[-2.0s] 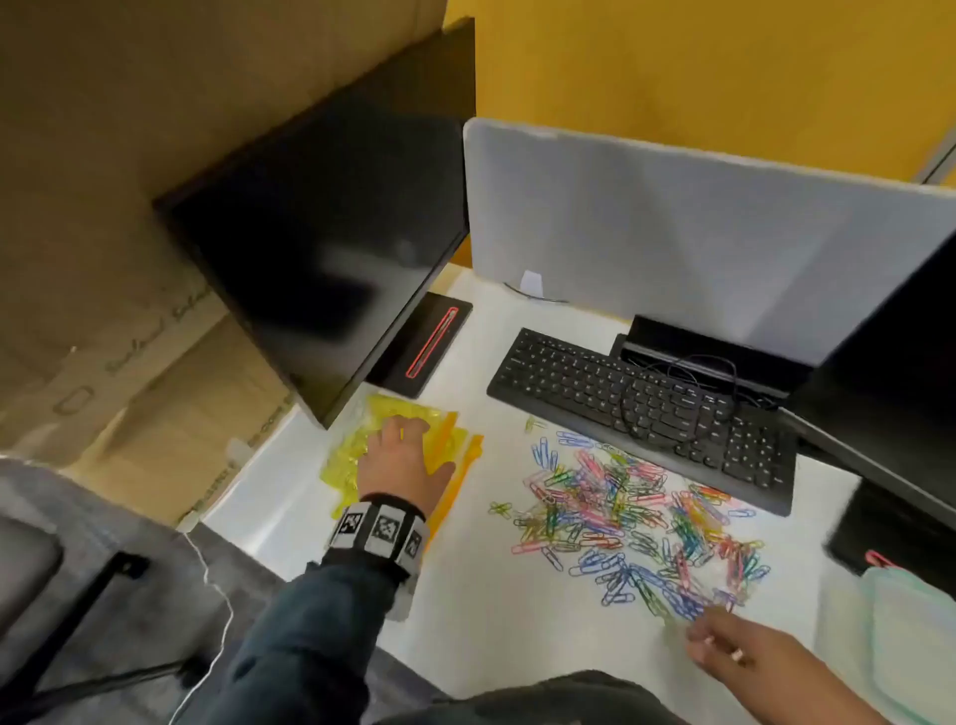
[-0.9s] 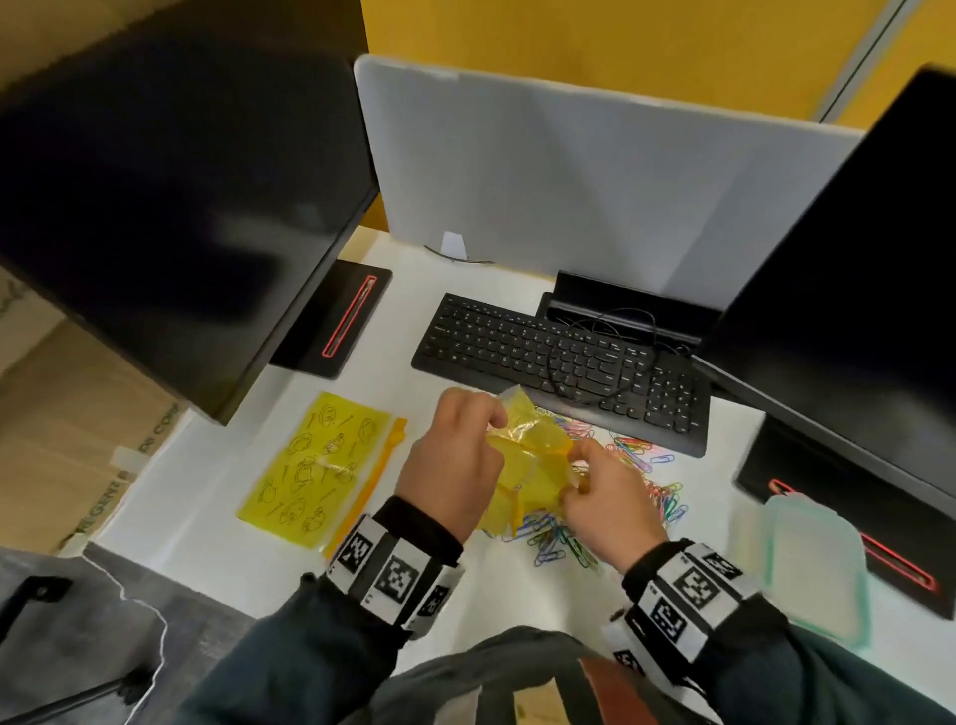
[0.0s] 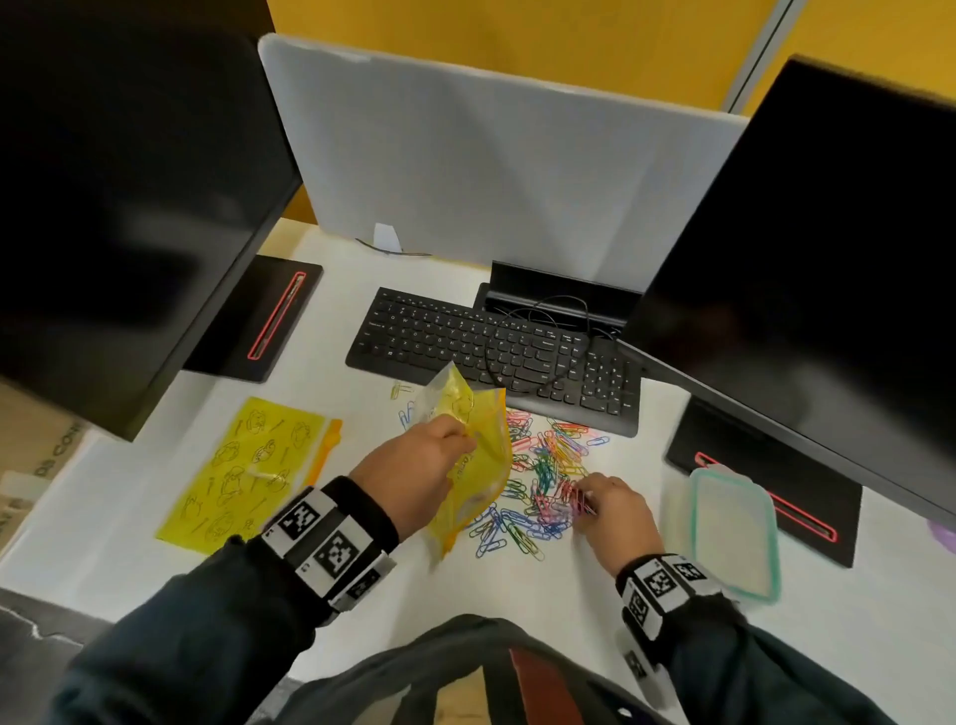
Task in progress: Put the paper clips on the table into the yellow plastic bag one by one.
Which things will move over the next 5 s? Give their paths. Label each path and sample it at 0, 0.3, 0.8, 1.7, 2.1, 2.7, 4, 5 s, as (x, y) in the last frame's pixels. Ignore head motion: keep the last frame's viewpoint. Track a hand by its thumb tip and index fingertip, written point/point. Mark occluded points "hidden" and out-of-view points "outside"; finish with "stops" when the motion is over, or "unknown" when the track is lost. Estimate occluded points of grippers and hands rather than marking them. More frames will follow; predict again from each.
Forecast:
yellow plastic zip bag: (469, 451) (475, 494) (482, 476) (450, 467) (488, 475) (480, 458) (484, 464) (487, 467)
pile of colored paper clips: (535, 483) (540, 479) (519, 517) (519, 517) (519, 517) (530, 472) (531, 485) (527, 499)
left hand: (445, 471)/(476, 437) (475, 494)/(452, 476) (481, 471)/(470, 456) (424, 475)/(422, 470) (470, 479)/(468, 474) (462, 468)/(471, 469) (473, 487)/(454, 468) (471, 487)/(452, 476)
right hand: (583, 515)/(575, 491) (597, 513)/(592, 509) (510, 439)/(509, 420) (559, 496)/(525, 476) (542, 488)/(523, 494) (556, 508)/(542, 477) (542, 519)/(551, 456) (586, 454)/(579, 412)

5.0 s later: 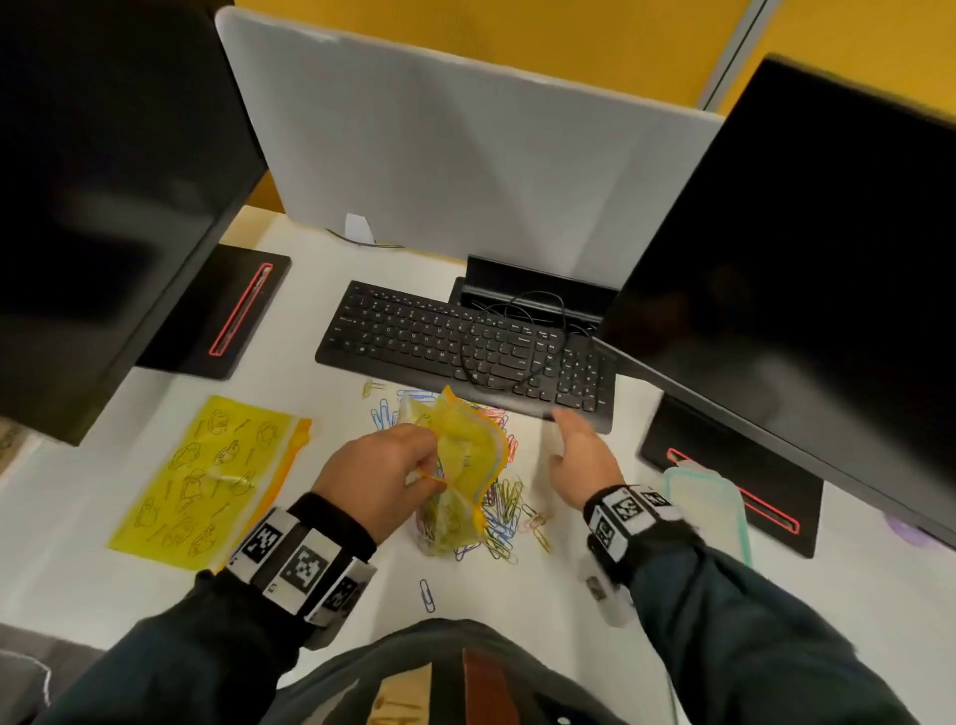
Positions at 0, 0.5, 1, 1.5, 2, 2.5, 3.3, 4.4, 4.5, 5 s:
yellow plastic zip bag: (460, 468) (430, 445) (448, 463) (460, 466) (437, 458) (439, 457) (446, 462) (434, 464) (425, 464) (382, 482)
pile of colored paper clips: (500, 501) (478, 484) (497, 477) (494, 479) (491, 482) (491, 482) (491, 473) (480, 476) (471, 476) (445, 469)
left hand: (443, 489)/(424, 478) (415, 467)/(390, 462) (431, 482)/(414, 473) (450, 468)/(437, 461) (427, 469)/(401, 466) (427, 470)/(402, 465) (431, 475)/(410, 469) (398, 463)/(413, 465) (377, 466)/(395, 468) (361, 485)/(359, 482)
right hand: (561, 452)/(554, 409) (482, 568)/(498, 474) (545, 478)/(533, 465) (469, 430)/(479, 437) (463, 626)/(468, 611) (537, 627)/(546, 550) (506, 500)/(497, 490) (516, 469)/(501, 423) (511, 473)/(485, 422) (489, 529)/(497, 445)

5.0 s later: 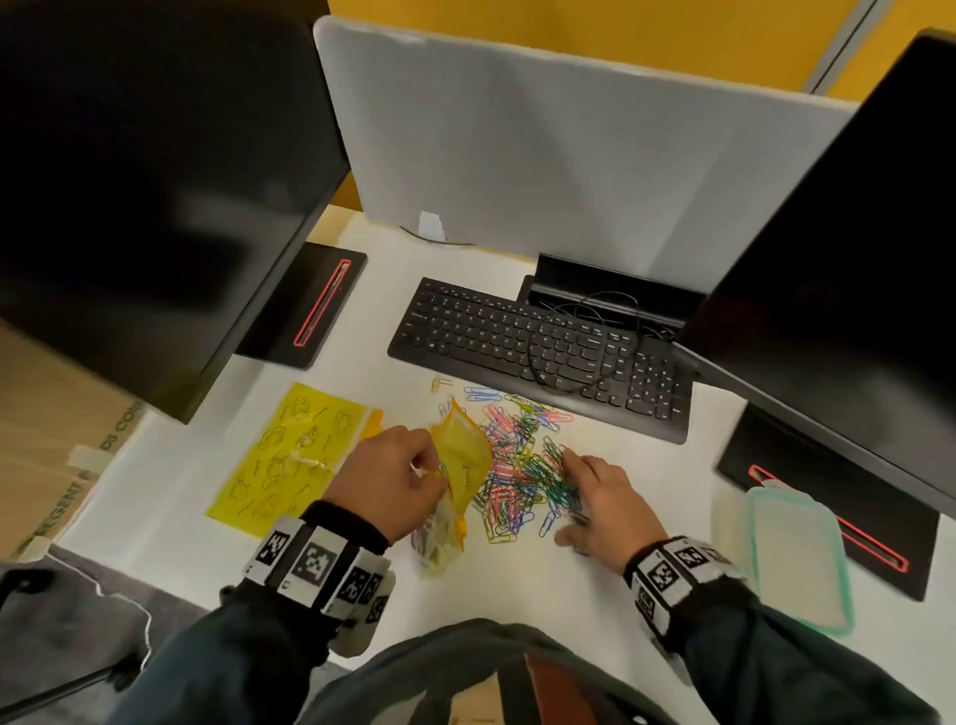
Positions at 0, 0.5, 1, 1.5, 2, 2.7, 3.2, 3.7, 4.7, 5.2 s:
yellow plastic zip bag: (454, 478) (447, 487) (459, 467) (473, 481) (489, 484) (490, 489) (468, 474) (478, 476) stops
pile of colored paper clips: (517, 471) (518, 473) (516, 472) (524, 501) (524, 501) (524, 501) (524, 467) (531, 476) (524, 471) (522, 468)
left hand: (434, 480)/(433, 477) (413, 469)/(444, 463) (432, 470)/(467, 432) (455, 478)/(482, 434) (478, 486)/(483, 429) (508, 516)/(483, 433) (477, 498)/(456, 420) (495, 506)/(468, 421) (483, 500)/(461, 419) (489, 501)/(467, 417)
right hand: (553, 533)/(564, 448) (596, 489)/(581, 484) (567, 489)/(544, 468) (500, 463)/(484, 454) (541, 466)/(523, 467) (483, 447)/(471, 445) (571, 516)/(569, 478) (566, 467)/(558, 467) (574, 498)/(595, 463) (557, 490)/(539, 480)

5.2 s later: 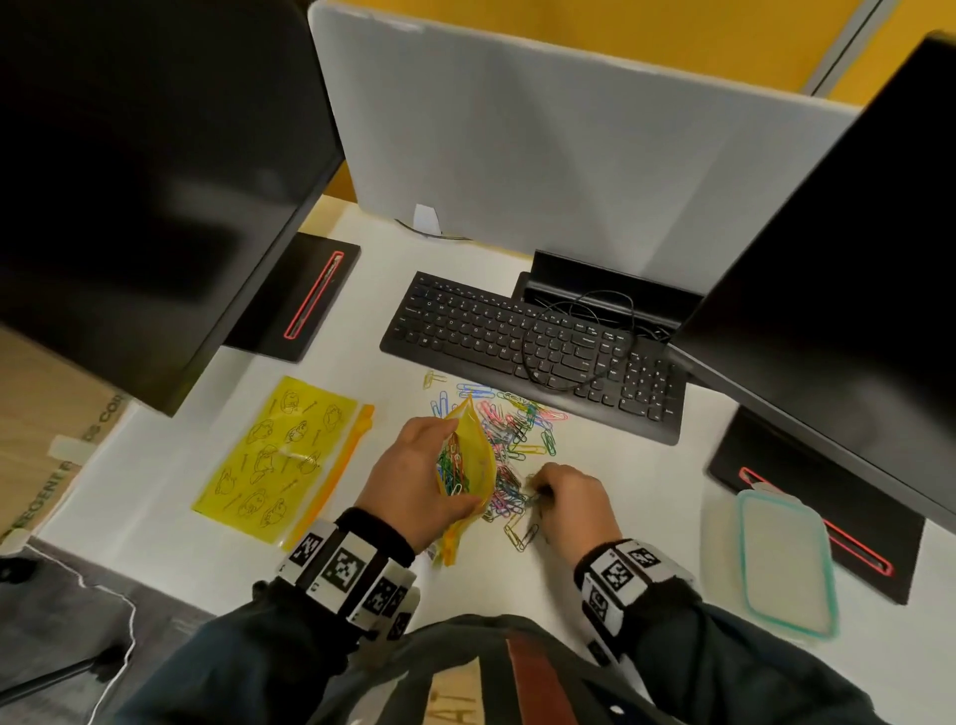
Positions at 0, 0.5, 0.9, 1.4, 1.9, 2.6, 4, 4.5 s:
pile of colored paper clips: (514, 466) (517, 482) (514, 479) (527, 491) (517, 486) (507, 479) (511, 484) (498, 473)
left hand: (480, 500)/(459, 415) (484, 512)/(464, 421) (478, 507)/(456, 418) (489, 514)/(467, 420) (487, 511)/(485, 431) (480, 499)/(462, 417) (487, 508)/(465, 414) (478, 507)/(455, 413)
right hand: (548, 490)/(530, 479) (519, 399)/(504, 381) (535, 484)/(520, 440) (545, 453)/(534, 447) (482, 473)/(460, 459) (527, 533)/(534, 480) (527, 505)/(533, 486) (528, 494)/(514, 476)

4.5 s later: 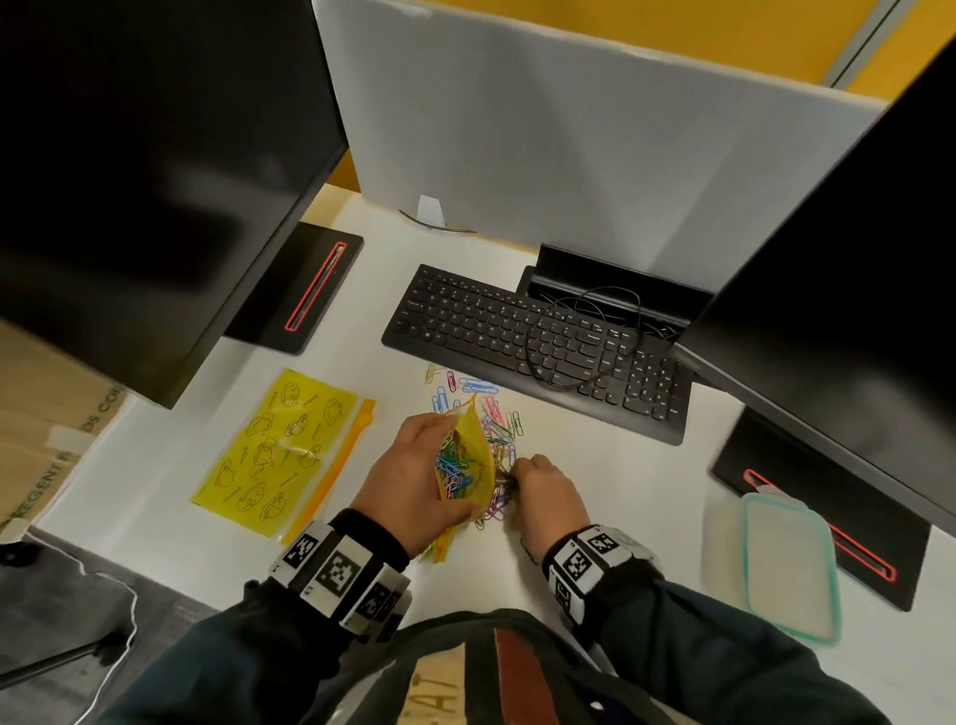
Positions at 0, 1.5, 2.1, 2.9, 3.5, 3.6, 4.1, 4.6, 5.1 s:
yellow plastic zip bag: (466, 469) (466, 473) (460, 470) (451, 470) (453, 470) (452, 468) (444, 464) (456, 472) (460, 480)
pile of colored paper clips: (499, 471) (514, 485) (511, 493) (491, 458) (498, 473) (499, 469) (493, 468) (501, 481) (507, 504)
left hand: (479, 506)/(457, 411) (481, 507)/(461, 411) (476, 509)/(453, 411) (465, 505)/(442, 411) (468, 509)/(445, 411) (468, 509)/(445, 412) (460, 501)/(437, 409) (474, 512)/(452, 414) (476, 523)/(451, 421)
right hand: (529, 492)/(515, 474) (546, 487)/(528, 480) (518, 453)/(518, 420) (527, 476)/(513, 471) (478, 399)/(478, 392) (500, 417)/(483, 387) (529, 475)/(492, 440) (528, 482)/(523, 466) (493, 455)/(495, 451)

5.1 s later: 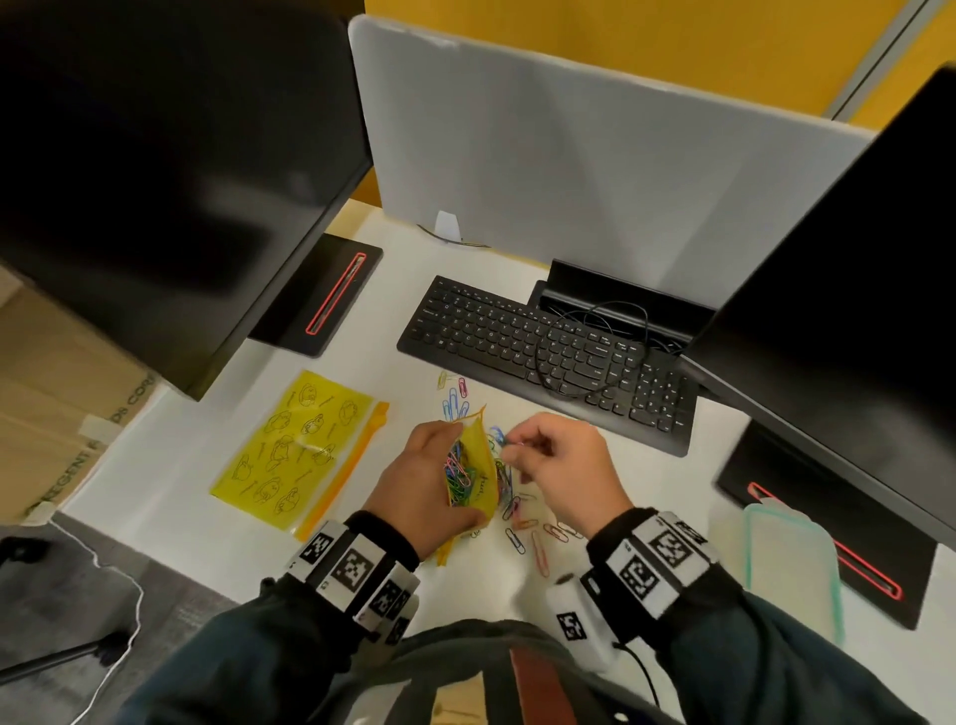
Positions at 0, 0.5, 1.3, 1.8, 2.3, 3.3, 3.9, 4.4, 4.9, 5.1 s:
yellow plastic zip bag: (471, 478) (464, 471) (441, 470) (441, 467) (429, 467) (363, 444) (335, 430) (359, 436) (386, 444) (418, 466)
pile of colored paper clips: (515, 501) (515, 504) (487, 477) (490, 479) (464, 492) (465, 497) (478, 499) (506, 459) (496, 507) (506, 501)
left hand: (485, 520)/(463, 421) (478, 509)/(452, 415) (455, 507)/(432, 418) (452, 504)/(431, 417) (446, 499)/(435, 424) (359, 473)/(351, 399) (328, 458)/(324, 385) (346, 463)/(346, 394) (370, 463)/(379, 399) (408, 476)/(421, 416)
right hand: (504, 454)/(506, 449) (530, 580)/(557, 502) (506, 494)/(506, 439) (527, 468)/(522, 475) (437, 426)/(436, 423) (455, 485)/(444, 470) (450, 454)/(436, 416) (416, 494)/(385, 461) (498, 447)/(485, 410) (546, 473)/(512, 429)

